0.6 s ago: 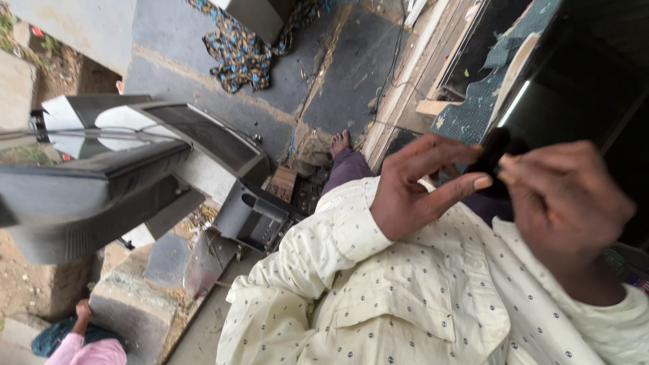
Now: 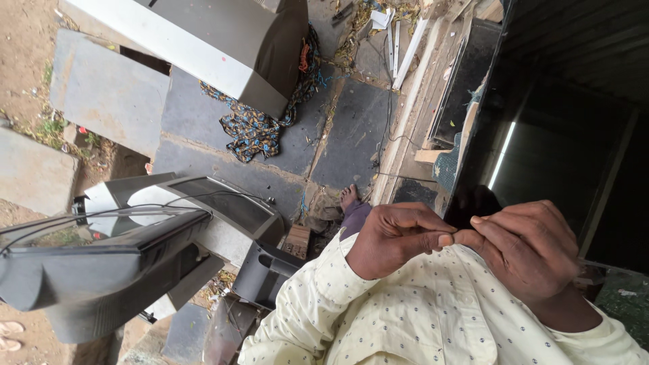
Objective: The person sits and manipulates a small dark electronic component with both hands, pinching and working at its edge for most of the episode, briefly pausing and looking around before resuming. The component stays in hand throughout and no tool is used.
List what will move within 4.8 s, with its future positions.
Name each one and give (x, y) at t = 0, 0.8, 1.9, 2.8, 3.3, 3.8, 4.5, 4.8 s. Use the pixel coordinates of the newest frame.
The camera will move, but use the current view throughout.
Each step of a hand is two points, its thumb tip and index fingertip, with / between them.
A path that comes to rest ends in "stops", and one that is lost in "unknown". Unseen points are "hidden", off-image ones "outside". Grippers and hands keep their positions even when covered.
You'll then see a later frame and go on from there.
large glossy black LCD panel: (568, 132) (564, 160) hidden outside outside outside outside outside
left hand: (445, 243)/(452, 236) (379, 139)/(375, 165) (526, 18)/(506, 1) outside outside outside outside outside
right hand: (454, 238)/(475, 220) (571, 245)/(574, 241) unknown

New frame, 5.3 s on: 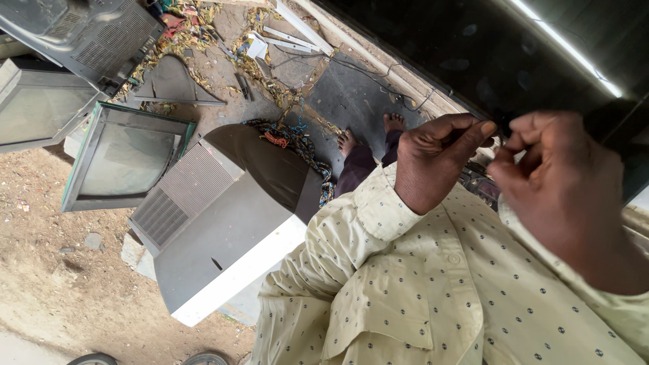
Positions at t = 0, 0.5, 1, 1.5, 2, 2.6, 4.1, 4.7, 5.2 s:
large glossy black LCD panel: (522, 56) (527, 52) (526, 49) (537, 55) (522, 44) (472, 34) (387, 12) (399, 11) (408, 9)
left hand: (483, 132)/(485, 130) (482, 144)/(472, 127) (487, 150)/(494, 122) (464, 122)/(464, 109) (410, 138)/(415, 120) (325, 137)/(322, 150) (316, 78)/(322, 66) (329, 81)/(342, 70) (339, 76)/(352, 70)
right hand: (496, 153)/(525, 128) (512, 146)/(549, 124) (511, 144)/(546, 111) (517, 141)/(542, 113) (506, 146)/(525, 118) (536, 188)/(549, 174) (352, 88)/(346, 73) (357, 84)/(354, 78) (364, 87)/(359, 76)

